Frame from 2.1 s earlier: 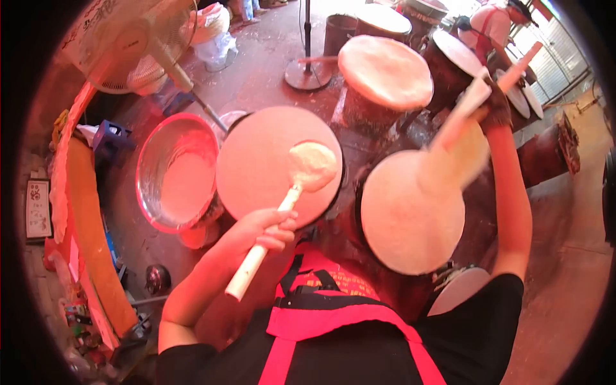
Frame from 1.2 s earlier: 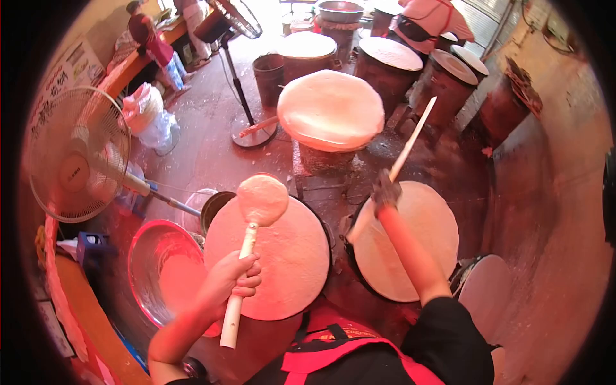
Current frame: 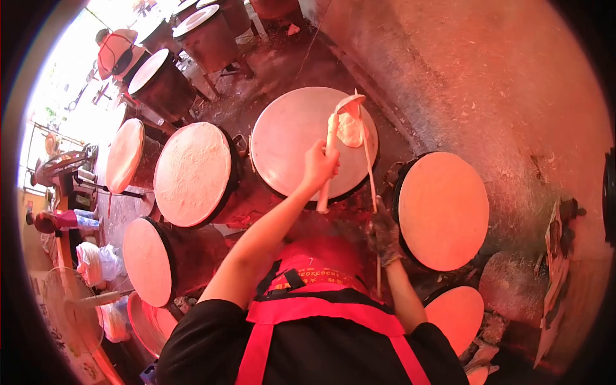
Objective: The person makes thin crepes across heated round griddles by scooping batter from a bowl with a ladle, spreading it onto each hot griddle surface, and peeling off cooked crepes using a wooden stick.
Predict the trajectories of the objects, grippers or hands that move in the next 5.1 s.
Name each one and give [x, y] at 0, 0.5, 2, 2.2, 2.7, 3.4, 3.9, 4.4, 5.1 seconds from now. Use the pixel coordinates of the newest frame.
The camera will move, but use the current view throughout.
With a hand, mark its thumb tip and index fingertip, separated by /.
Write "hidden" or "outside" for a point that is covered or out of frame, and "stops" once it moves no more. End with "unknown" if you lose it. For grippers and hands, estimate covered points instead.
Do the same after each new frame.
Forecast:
ladle with pale wooden handle: [333, 135] [291, 110] [239, 255] [253, 263] [258, 272] [250, 252] [200, 289] [206, 297] [242, 282]
long flat wooden stick: [372, 193] [347, 164] [359, 150] [335, 165] [336, 155] [343, 202] [241, 173] [276, 222] [321, 206]
left hand: [336, 151]/[333, 149] [298, 121]/[302, 123] [257, 256]/[260, 257] [272, 265]/[271, 256] [279, 273]/[275, 264] [266, 264]/[268, 256] [214, 306]/[215, 296] [219, 311]/[221, 301] [257, 298]/[258, 287]
right hand: [370, 220]/[375, 203] [344, 173]/[351, 160] [354, 158]/[355, 148] [352, 180]/[347, 166] [358, 166]/[349, 157] [373, 227]/[367, 217] [242, 175]/[238, 178] [276, 230]/[276, 231] [322, 218]/[319, 212]

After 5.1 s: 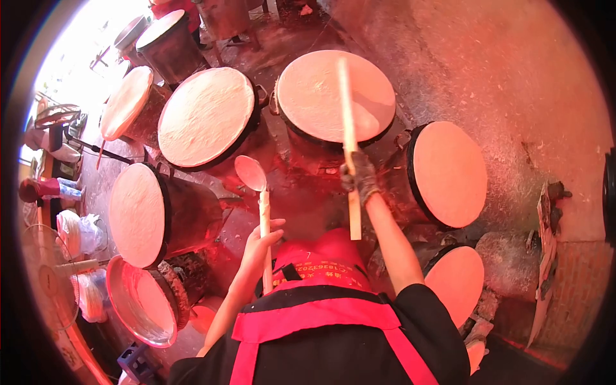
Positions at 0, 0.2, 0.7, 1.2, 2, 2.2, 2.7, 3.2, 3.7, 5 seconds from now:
ladle with pale wooden handle: [265, 214] [284, 199] [290, 190] [288, 186] [323, 129] [323, 128] [236, 185] [198, 215] [167, 222] [132, 254]
long flat wooden stick: [350, 144] [371, 142] [381, 135] [383, 151] [347, 159] [337, 153] [351, 161] [335, 120] [238, 47] [178, 41]
left hand: [282, 233]/[282, 221] [302, 217]/[301, 209] [298, 200]/[299, 202] [297, 195]/[296, 198] [330, 136]/[328, 137] [326, 120]/[324, 124] [244, 186]/[243, 191] [202, 218]/[204, 221] [169, 226]/[175, 221] [133, 260]/[135, 251]
right hand: [352, 155]/[347, 151] [380, 158]/[375, 154] [376, 131]/[377, 121] [377, 152]/[380, 146] [349, 172]/[350, 163] [345, 167]/[343, 157] [346, 172]/[356, 157] [322, 143]/[323, 137] [234, 60]/[237, 62] [185, 56]/[192, 52]

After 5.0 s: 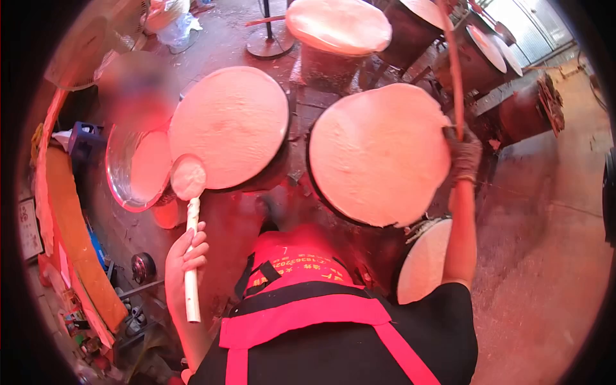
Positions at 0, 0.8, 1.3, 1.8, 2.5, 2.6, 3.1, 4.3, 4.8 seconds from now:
ladle with pale wooden handle: [193, 223] [128, 178] [124, 185] [123, 190] [130, 183] [126, 177] [128, 165] [57, 177] [94, 181]
long flat wooden stick: [459, 106] [298, 23] [256, 37] [150, 119] [135, 166] [144, 165] [154, 160] [94, 162] [250, 214]
thin round cooked crepe: [381, 154] [332, 16] [340, 21] stops
left hand: [188, 231]/[200, 225] [126, 183]/[133, 177] [120, 189]/[128, 181] [126, 188]/[125, 189] [130, 180]/[133, 184] [127, 176]/[128, 180] [125, 158]/[126, 158] [57, 174]/[59, 174] [95, 179]/[92, 183]
right hand: [444, 127]/[449, 130] [325, 17]/[327, 20] [288, 43]/[287, 40] [148, 116]/[155, 117] [143, 165]/[140, 159] [150, 179]/[152, 170] [155, 169]/[161, 164] [125, 189]/[112, 176] [258, 270]/[260, 257]

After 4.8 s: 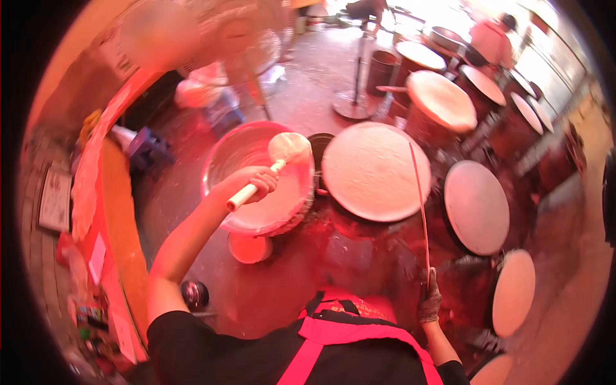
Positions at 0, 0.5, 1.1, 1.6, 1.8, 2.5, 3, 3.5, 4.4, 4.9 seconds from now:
ladle with pale wooden handle: [270, 173] [509, 181] [514, 214] [505, 194] [467, 222] [432, 231] [444, 248] [446, 260] [439, 243] [357, 256]
long flat wooden stick: [426, 236] [518, 219] [499, 262] [492, 256] [489, 229] [484, 226] [490, 221] [496, 220] [481, 262] [438, 191]
left hand: [274, 171]/[268, 174] [509, 193]/[504, 187] [514, 221]/[511, 218] [503, 205]/[499, 208] [470, 238]/[463, 242] [437, 249]/[432, 251] [451, 259]/[449, 262] [456, 273]/[450, 266] [442, 264]/[440, 258] [364, 278]/[361, 267]
right hand: [424, 283]/[433, 269] [515, 271]/[521, 257] [490, 275]/[496, 268] [487, 259]/[493, 254] [487, 226]/[495, 225] [483, 230]/[486, 225] [492, 229]/[491, 223] [501, 231]/[498, 224] [486, 289]/[485, 280] [437, 194]/[432, 193]

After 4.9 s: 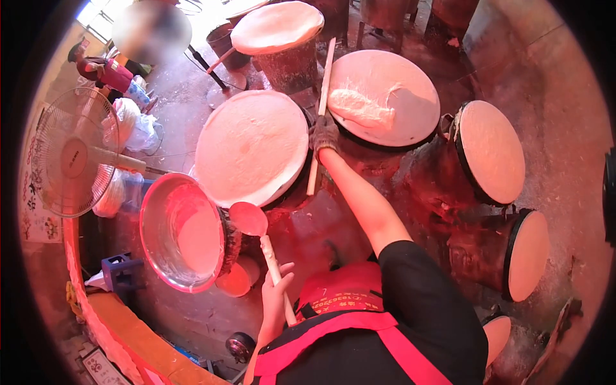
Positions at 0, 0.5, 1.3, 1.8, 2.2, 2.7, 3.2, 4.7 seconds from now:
ladle with pale wooden handle: [269, 258] [283, 254] [374, 207] [382, 192] [372, 190] [365, 162] [382, 133] [183, 292]
long flat wooden stick: [321, 116] [386, 152] [433, 148] [444, 138] [439, 142] [430, 156] [420, 148] [234, 121]
thin round cooked crepe: [251, 148] [251, 148] [251, 148] [251, 148] [251, 148] [251, 148] [251, 148] [222, 145]
left hand: [291, 274]/[285, 262] [304, 275]/[303, 263] [393, 228]/[389, 220] [395, 200]/[391, 202] [385, 197]/[379, 199] [371, 163]/[372, 172] [391, 122]/[391, 126] [187, 296]/[192, 294]
right hand: [322, 119]/[319, 122] [383, 152]/[382, 147] [446, 165]/[438, 163] [439, 135]/[439, 125] [430, 151]/[431, 143] [438, 172]/[435, 162] [430, 166]/[426, 155] [222, 130]/[230, 121]

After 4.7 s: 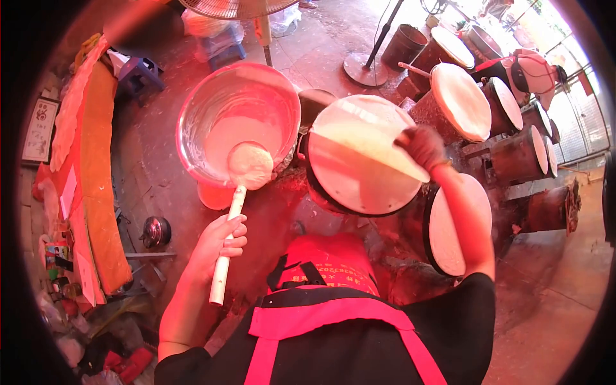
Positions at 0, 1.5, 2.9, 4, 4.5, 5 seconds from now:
ladle with pale wooden handle: [236, 210] [404, 151] [274, 200] [295, 268] [291, 278] [256, 235]
long flat wooden stick: [409, 149] [450, 175] [400, 198] [398, 176] [399, 203] [383, 251]
thin round cooked crepe: [371, 137] [461, 102] stops
left hand: [238, 218]/[243, 220] [394, 156]/[394, 153] [286, 205]/[282, 211] [307, 260]/[307, 259] [306, 274]/[302, 265] [268, 248]/[272, 241]
right hand: [396, 141]/[405, 143] [445, 194]/[441, 191] [393, 207]/[398, 200] [404, 182]/[398, 173] [428, 224]/[419, 215] [393, 282]/[389, 271]

